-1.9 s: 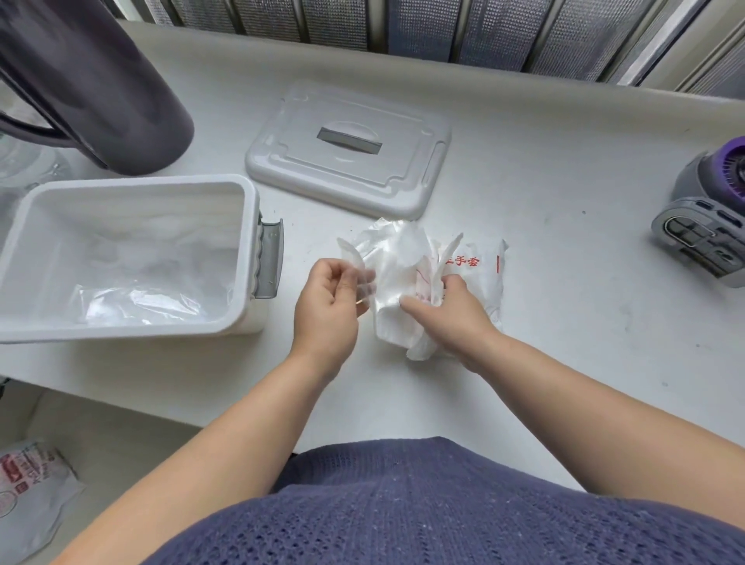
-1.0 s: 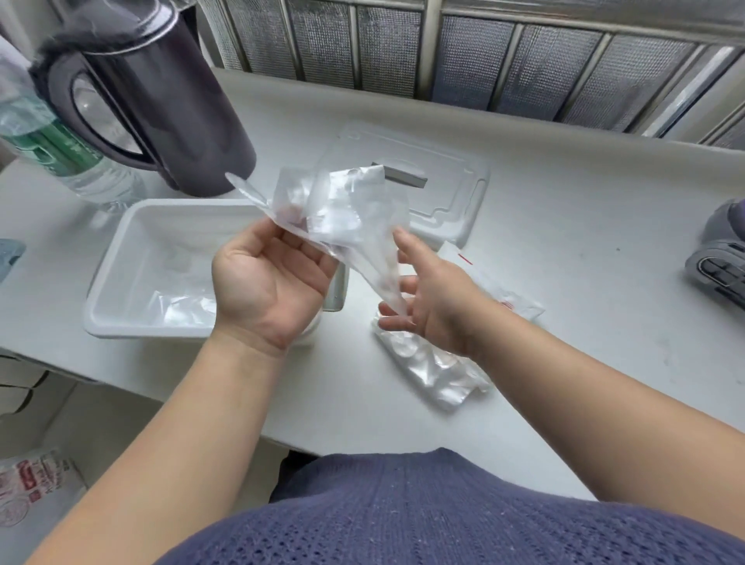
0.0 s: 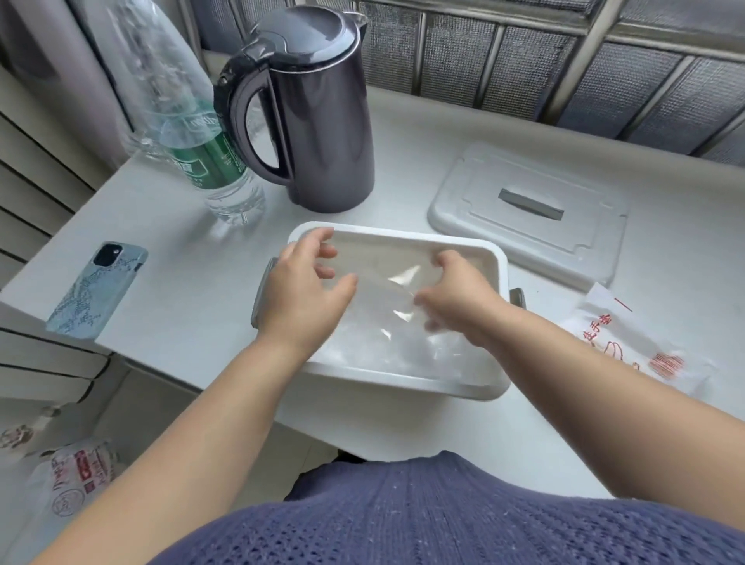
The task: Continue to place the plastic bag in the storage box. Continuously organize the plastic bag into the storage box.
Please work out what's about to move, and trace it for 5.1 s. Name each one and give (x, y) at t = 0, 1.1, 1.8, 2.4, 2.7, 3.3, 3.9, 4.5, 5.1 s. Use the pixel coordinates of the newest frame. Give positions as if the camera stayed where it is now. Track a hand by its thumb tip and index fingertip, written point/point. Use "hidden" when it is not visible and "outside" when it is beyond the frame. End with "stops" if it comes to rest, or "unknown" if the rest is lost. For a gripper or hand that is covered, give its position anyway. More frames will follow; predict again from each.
white plastic glove packet with red print: (629, 350) (629, 350) (629, 350) (629, 350) (625, 369) (628, 365) (619, 368) (644, 374) (612, 361)
clear plastic glove: (382, 305) (379, 340) (384, 342) (335, 326) stops
clear plastic glove: hidden hidden hidden hidden hidden hidden (575, 374) (644, 327) (550, 277)
left hand: (354, 272)/(339, 227) (338, 311)/(348, 309) (338, 347)/(373, 299) (538, 296)/(527, 267) (595, 380)/(570, 351) (565, 363)/(560, 378) (560, 388)/(549, 389) (582, 310)/(600, 320) (497, 259)/(513, 242)
right hand: (423, 296)/(426, 259) (416, 363)/(411, 329) (416, 340)/(407, 297) (576, 275)/(570, 259) (592, 404)/(598, 364) (618, 376)/(612, 389) (616, 375)/(612, 388) (616, 343)/(611, 312) (558, 279)/(529, 285)

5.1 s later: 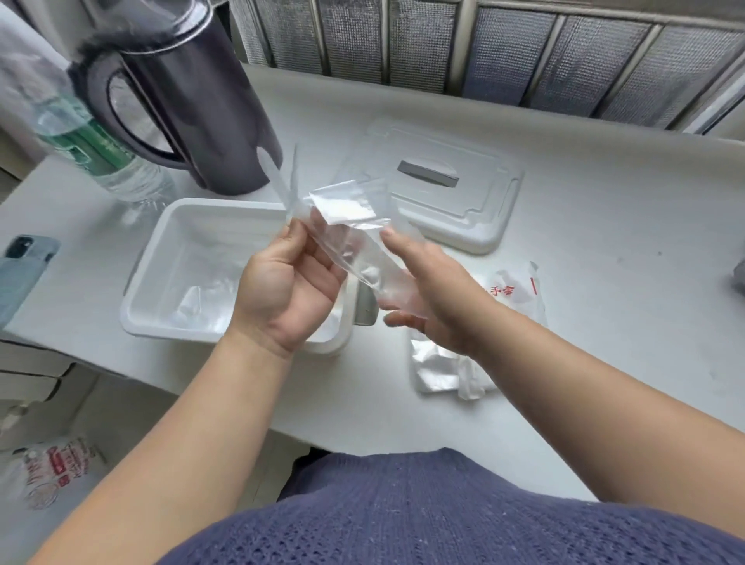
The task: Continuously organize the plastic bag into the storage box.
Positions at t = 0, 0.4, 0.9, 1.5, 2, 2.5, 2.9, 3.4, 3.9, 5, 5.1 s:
clear plastic glove: (349, 227) (232, 224) (231, 260) (245, 277) (270, 299) (267, 304) (279, 310) (271, 313) (266, 300) stops
left hand: (311, 215)/(328, 198) (243, 219)/(250, 194) (76, 172)/(81, 166) (161, 214)/(154, 184) (262, 315)/(273, 306) (269, 331)/(302, 311) (250, 314)/(280, 276) (262, 313)/(286, 280) (268, 268)/(271, 255) (419, 324)/(427, 322) (417, 319)/(431, 329)
right hand: (374, 231)/(380, 245) (307, 212)/(372, 187) (287, 257)/(286, 218) (293, 268)/(295, 231) (314, 270)/(301, 252) (285, 271)/(288, 260) (310, 332)/(322, 280) (284, 317)/(288, 278) (284, 232)/(282, 223) (481, 319)/(485, 332) (479, 316)/(485, 328)

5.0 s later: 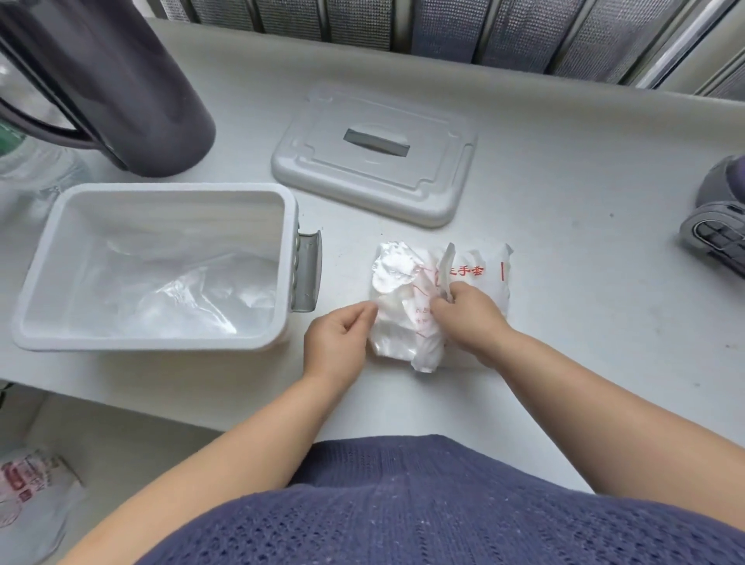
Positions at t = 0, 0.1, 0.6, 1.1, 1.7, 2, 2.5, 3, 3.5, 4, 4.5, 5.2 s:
white plastic glove packet with red print: (445, 297) (450, 295) (471, 291) (431, 291) (431, 291) (431, 291) (431, 291) (431, 291) (431, 291) (431, 291) (442, 304) (432, 302)
clear plastic glove: (396, 303) (395, 294) (409, 265) (255, 185) (135, 222) (135, 254) (167, 286) (208, 310) (206, 296) (182, 298) stops
clear plastic glove: hidden hidden hidden hidden hidden hidden hidden hidden hidden hidden (397, 309) (353, 223)
left hand: (372, 307)/(381, 304) (370, 302)/(385, 311) (389, 273)/(391, 263) (183, 196)/(197, 170) (70, 236)/(56, 206) (133, 265)/(155, 216) (56, 190)/(51, 154) (202, 316)/(225, 295) (166, 293)/(178, 272) (301, 234)/(309, 211) (398, 334)/(380, 317) (300, 181)/(302, 180)
right hand: (436, 296)/(441, 310) (434, 293)/(440, 306) (411, 291)/(449, 250) (327, 192)/(330, 230) (178, 211)/(174, 212) (152, 228)/(136, 228) (238, 260)/(226, 275) (210, 290)/(226, 277) (227, 284)/(242, 257) (369, 231)/(374, 222) (420, 306)/(426, 307) (408, 248)/(420, 236)

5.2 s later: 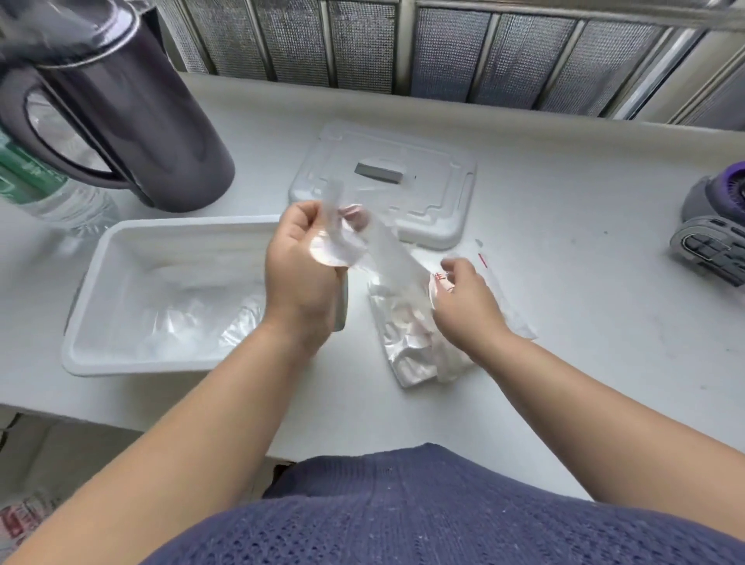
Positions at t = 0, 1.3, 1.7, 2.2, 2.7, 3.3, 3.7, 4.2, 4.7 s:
white plastic glove packet with red print: (452, 317) (410, 300) (410, 300) (410, 300) (410, 300) (457, 309) (475, 301) (487, 299) (489, 298)
clear plastic glove: (370, 247) (277, 324) (271, 332) (271, 332) (198, 316) stops
clear plastic glove: hidden hidden hidden hidden hidden (409, 316) (410, 299) (429, 289) (432, 290)
left hand: (334, 211)/(338, 210) (224, 323)/(228, 325) (220, 342)/(221, 304) (198, 331)/(194, 301) (292, 276)/(289, 265) (414, 356)/(405, 341) (387, 313)/(398, 311) (407, 303)/(411, 303) (407, 299)/(413, 300)
right hand: (427, 268)/(435, 257) (279, 304)/(271, 303) (230, 299)/(240, 277) (283, 319)/(282, 296) (339, 228)/(339, 220) (434, 331)/(442, 327) (438, 306)/(449, 314) (426, 304)/(435, 289) (435, 297)/(439, 309)

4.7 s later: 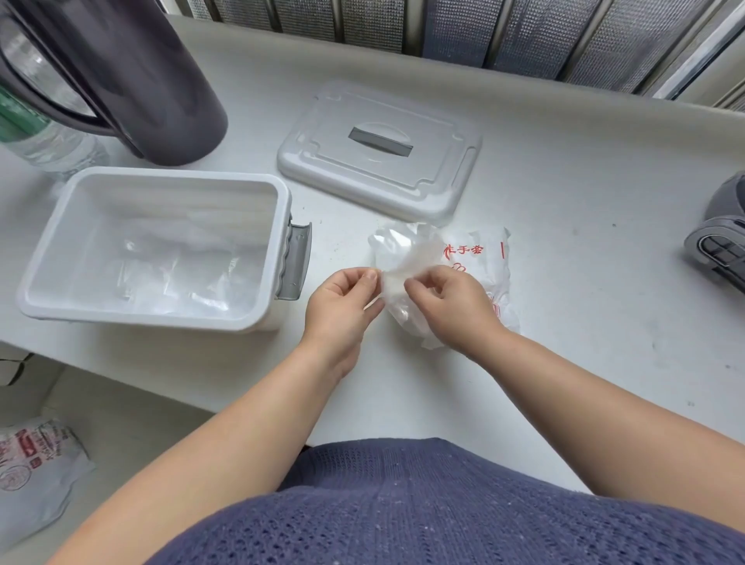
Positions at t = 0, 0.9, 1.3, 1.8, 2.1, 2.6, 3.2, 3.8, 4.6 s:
white plastic glove packet with red print: (461, 282) (453, 282) (458, 283) (467, 284) (474, 267) stops
clear plastic glove: (402, 268) (396, 287) (395, 287) (393, 254) (355, 229) (172, 223) outside (139, 261) (170, 277)
left hand: (375, 275)/(380, 277) (412, 315)/(406, 293) (370, 299)/(374, 307) (353, 253)/(363, 260) (306, 188)/(319, 192) (168, 206)/(163, 205) (81, 196)/(90, 207) (165, 255)/(189, 232) (184, 275)/(186, 253)
right hand: (404, 276)/(406, 289) (398, 293)/(427, 315) (414, 293)/(446, 308) (401, 286)/(409, 270) (404, 299)/(415, 265) (265, 221)/(306, 194) (74, 191)/(85, 191) (221, 267)/(216, 249) (213, 280)/(233, 252)

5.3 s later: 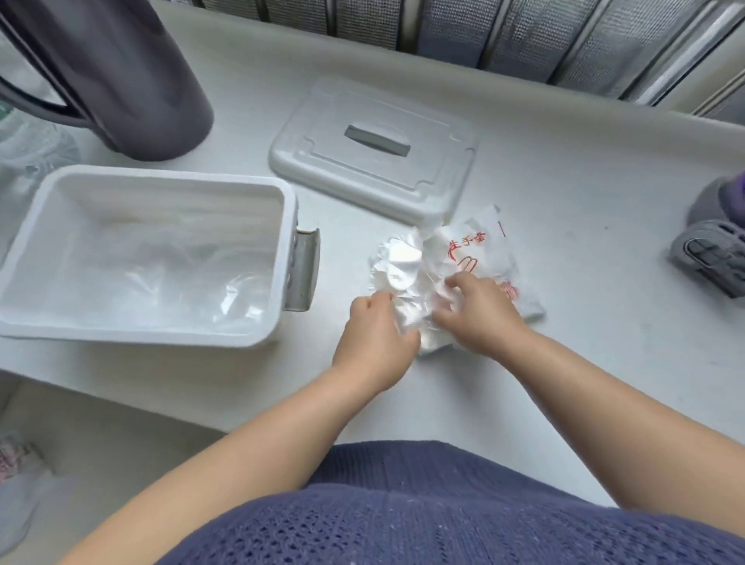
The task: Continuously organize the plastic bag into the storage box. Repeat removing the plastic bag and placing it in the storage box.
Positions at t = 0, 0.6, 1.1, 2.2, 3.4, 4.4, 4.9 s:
white plastic glove packet with red print: (460, 274) (477, 282) (460, 279) (460, 279) (460, 279) (462, 296) (480, 289)
clear plastic glove: (399, 285) (415, 268) (342, 197) (124, 250) (177, 289) (184, 291) (184, 291)
clear plastic glove: hidden hidden hidden hidden hidden (409, 297) (416, 266)
left hand: (413, 326)/(395, 293) (383, 281)/(392, 273) (279, 175)/(303, 179) (91, 238)/(49, 171) (186, 266)/(174, 255) (402, 326)/(399, 323) (391, 280)/(386, 276)
right hand: (431, 304)/(445, 277) (419, 306)/(444, 266) (404, 204)/(397, 235) (213, 246)/(191, 239) (212, 251)/(225, 255) (435, 305)/(447, 315) (407, 303)/(438, 284)

